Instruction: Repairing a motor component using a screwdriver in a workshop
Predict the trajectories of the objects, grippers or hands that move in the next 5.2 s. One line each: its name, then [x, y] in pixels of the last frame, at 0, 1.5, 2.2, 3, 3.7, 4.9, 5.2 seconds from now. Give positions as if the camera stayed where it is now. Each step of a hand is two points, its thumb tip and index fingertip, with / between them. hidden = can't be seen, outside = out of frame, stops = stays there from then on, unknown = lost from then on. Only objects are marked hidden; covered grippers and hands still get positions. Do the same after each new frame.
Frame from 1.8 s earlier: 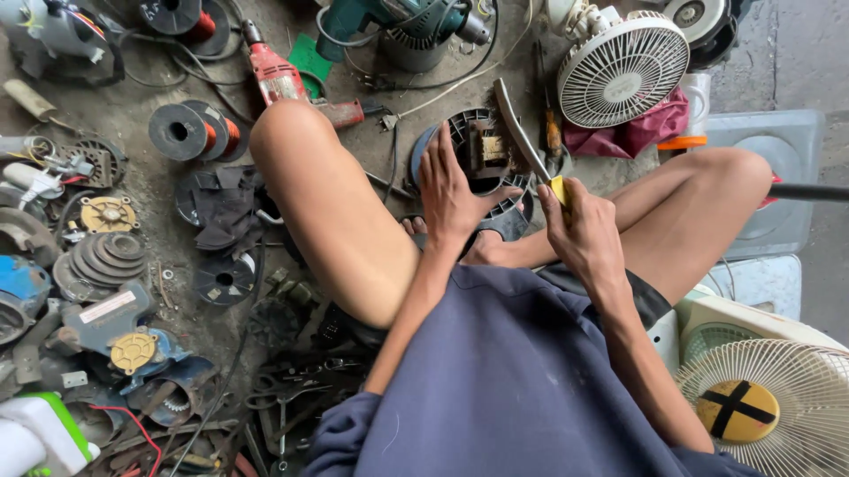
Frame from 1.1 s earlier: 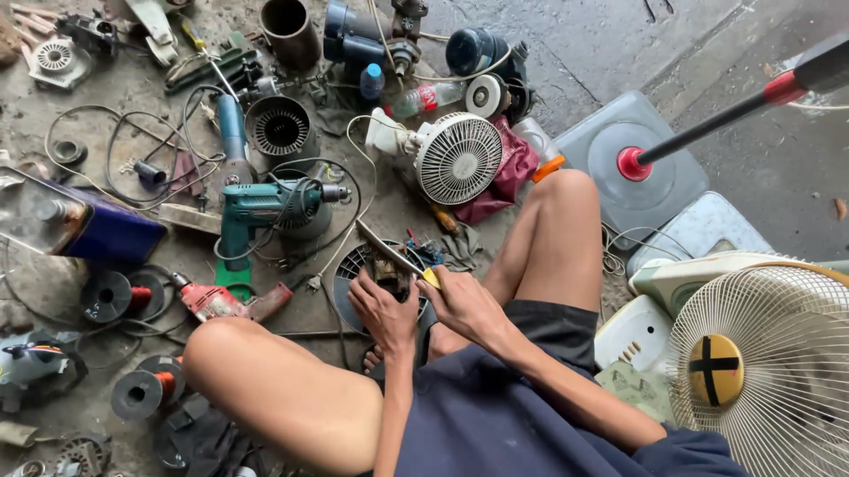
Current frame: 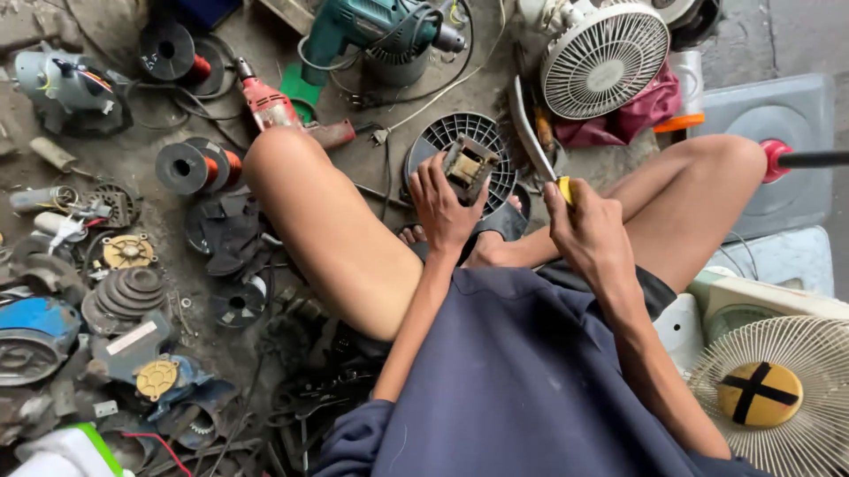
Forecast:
wire brush with yellow handle: [544, 162] [521, 148] [491, 104] [482, 117] [499, 152] [527, 111] [507, 148]
small metal transformer core: [467, 167] [476, 158] [471, 153] [470, 161] [471, 165] [473, 138] [478, 142]
left hand: [488, 182]/[445, 154] [497, 173]/[450, 152] [488, 173]/[444, 150] [488, 182]/[444, 150] [498, 176]/[451, 151] [498, 148]/[450, 126] [503, 153]/[455, 122]
right hand: [544, 193]/[558, 208] [515, 179]/[541, 187] [497, 140]/[523, 147] [486, 141]/[512, 154] [510, 183]/[523, 193] [511, 148]/[521, 166] [507, 172]/[522, 195]

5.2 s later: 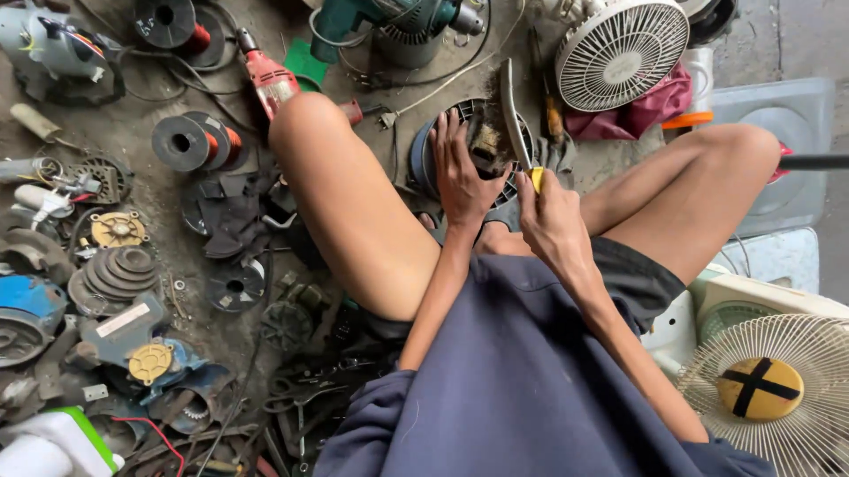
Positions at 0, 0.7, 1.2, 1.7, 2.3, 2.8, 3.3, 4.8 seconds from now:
wire brush with yellow handle: [521, 150] [505, 105] [527, 132] [500, 88] [511, 114] [505, 117] [508, 132] [482, 90]
small metal transformer core: [488, 143] [490, 139] [494, 134] [489, 134] [492, 137] [486, 139] [480, 133] [468, 126]
left hand: [511, 156]/[468, 121] [511, 150]/[466, 121] [515, 147]/[469, 118] [513, 153]/[469, 120] [508, 158]/[465, 126] [508, 153]/[461, 124] [502, 141]/[454, 116] [497, 142]/[453, 116]
right hand: [521, 173]/[533, 197] [512, 135]/[533, 153] [527, 155]/[549, 166] [511, 120]/[528, 137] [512, 140]/[531, 157] [511, 149]/[528, 151] [508, 149]/[526, 161] [483, 116]/[505, 122]

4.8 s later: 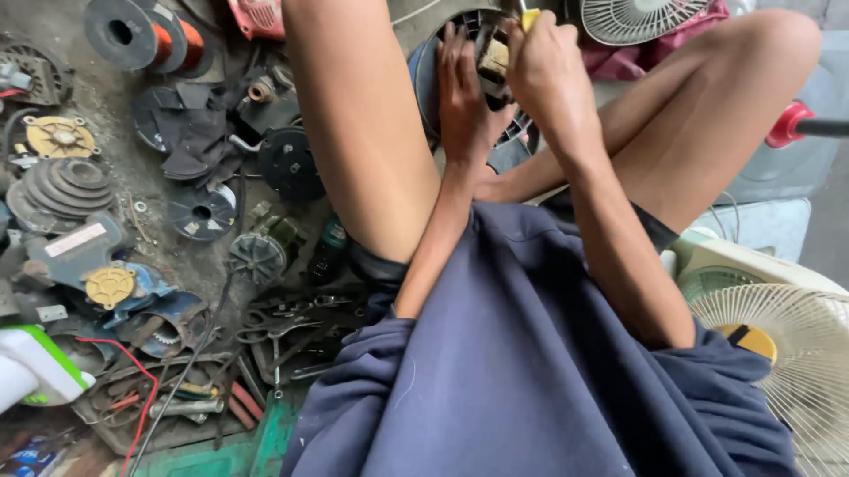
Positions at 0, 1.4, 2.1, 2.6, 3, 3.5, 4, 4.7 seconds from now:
wire brush with yellow handle: [523, 8] [537, 5] [547, 16] [547, 55] [573, 77] [547, 18] [537, 61] [528, 18]
small metal transformer core: [495, 58] [508, 61] [502, 59] [512, 68] [510, 64] [516, 64] [507, 67] [507, 72]
left hand: [523, 82]/[480, 41] [526, 82]/[477, 33] [524, 82]/[476, 39] [528, 82]/[482, 39] [531, 85]/[481, 45] [528, 97]/[487, 48] [536, 85]/[478, 45] [535, 100]/[487, 55]
right hand: [519, 41]/[542, 53] [533, 44]/[560, 58] [534, 56]/[555, 59] [534, 73]/[554, 87] [573, 118]/[593, 140] [537, 57]/[553, 77] [545, 91]/[569, 115] [530, 46]/[548, 64]

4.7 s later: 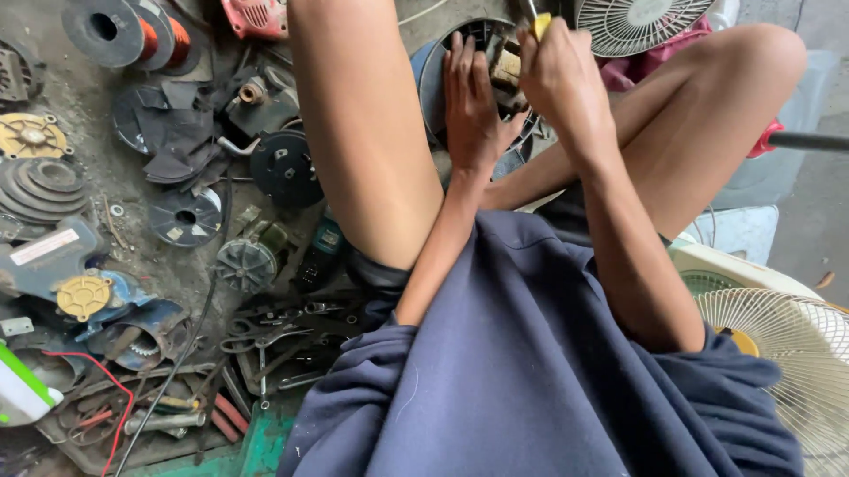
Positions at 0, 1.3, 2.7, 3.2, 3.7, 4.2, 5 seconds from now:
wire brush with yellow handle: [533, 11] [550, 62] [541, 14] [570, 65] [545, 32] [548, 95] [540, 21]
small metal transformer core: [507, 66] [513, 61] [515, 59] [519, 52] [512, 72] [515, 90] [502, 67]
right hand: [535, 39]/[552, 59] [548, 87]/[568, 95] [533, 41]/[551, 53] [564, 93]/[584, 112] [545, 54]/[566, 61] [554, 119]/[570, 127] [546, 69]/[568, 76]

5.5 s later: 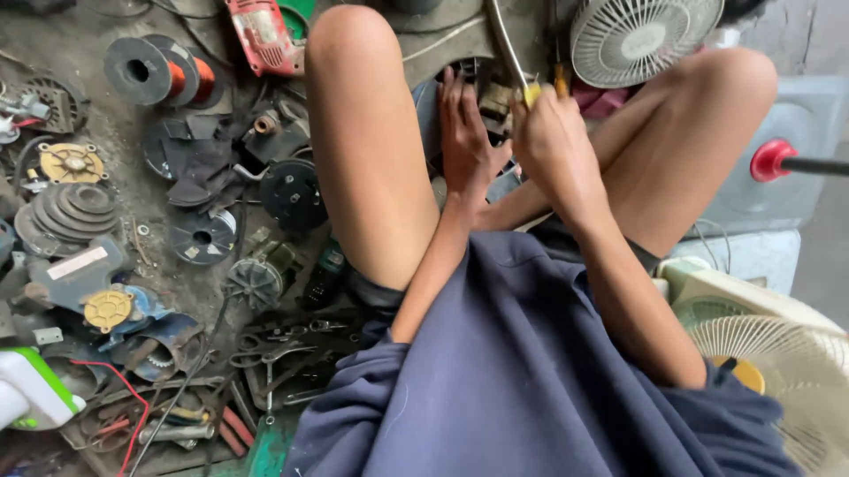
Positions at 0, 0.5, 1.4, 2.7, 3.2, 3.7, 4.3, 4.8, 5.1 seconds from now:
wire brush with yellow handle: [516, 69] [543, 84] [513, 50] [648, 48] [617, 69] [611, 63] [614, 65] [608, 67] [605, 63]
small metal transformer core: [497, 101] [503, 98] [499, 96] [504, 106] [511, 83] [513, 88] [491, 104] [498, 116] [500, 101]
left hand: [514, 126]/[470, 83] [520, 114]/[470, 78] [520, 116]/[469, 79] [556, 136]/[469, 85] [527, 98]/[480, 61] [525, 107]/[494, 65] [521, 139]/[467, 54] [494, 149]/[498, 77] [513, 124]/[485, 72]
right hand: [520, 106]/[538, 120] [546, 117]/[570, 138] [520, 78]/[546, 101] [634, 47]/[621, 80] [608, 83]/[597, 107] [599, 74]/[588, 100] [605, 76]/[593, 107] [599, 81]/[586, 110] [596, 78]/[587, 109]

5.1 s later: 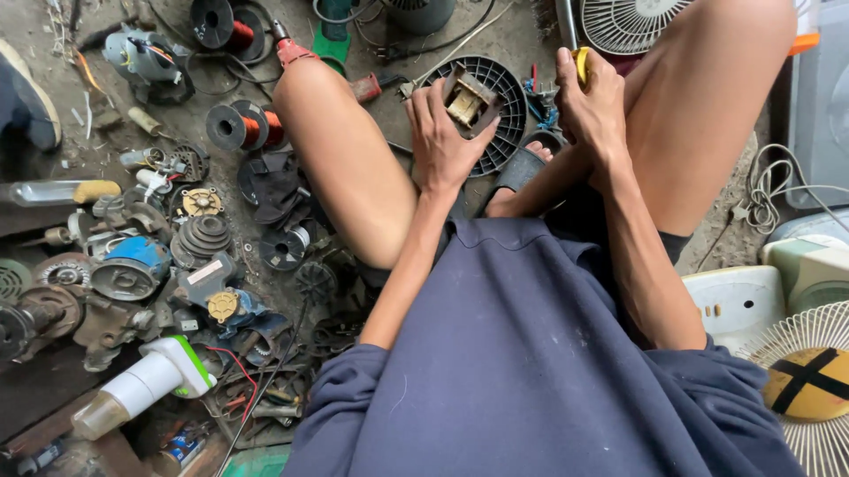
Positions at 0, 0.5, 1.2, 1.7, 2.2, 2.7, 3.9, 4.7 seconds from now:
wire brush with yellow handle: [573, 40] [510, 78] [466, 100] [447, 92] [404, 133] [398, 126] [419, 119] [414, 138]
small metal transformer core: [468, 103] [473, 99] [487, 141] [456, 143] [459, 136] stops
left hand: [493, 120]/[444, 83] [506, 122]/[442, 96] [513, 156]/[472, 122] [475, 156]/[453, 129] [432, 141]/[457, 131] [422, 134]/[450, 150] [442, 159]/[414, 150] [528, 225]/[491, 157]
right hand: [565, 56]/[571, 87] [530, 101]/[546, 124] [489, 127]/[515, 136] [490, 115]/[492, 140] [457, 166]/[448, 146] [572, 119]/[563, 141] [522, 133]/[512, 117] [495, 174]/[504, 98]

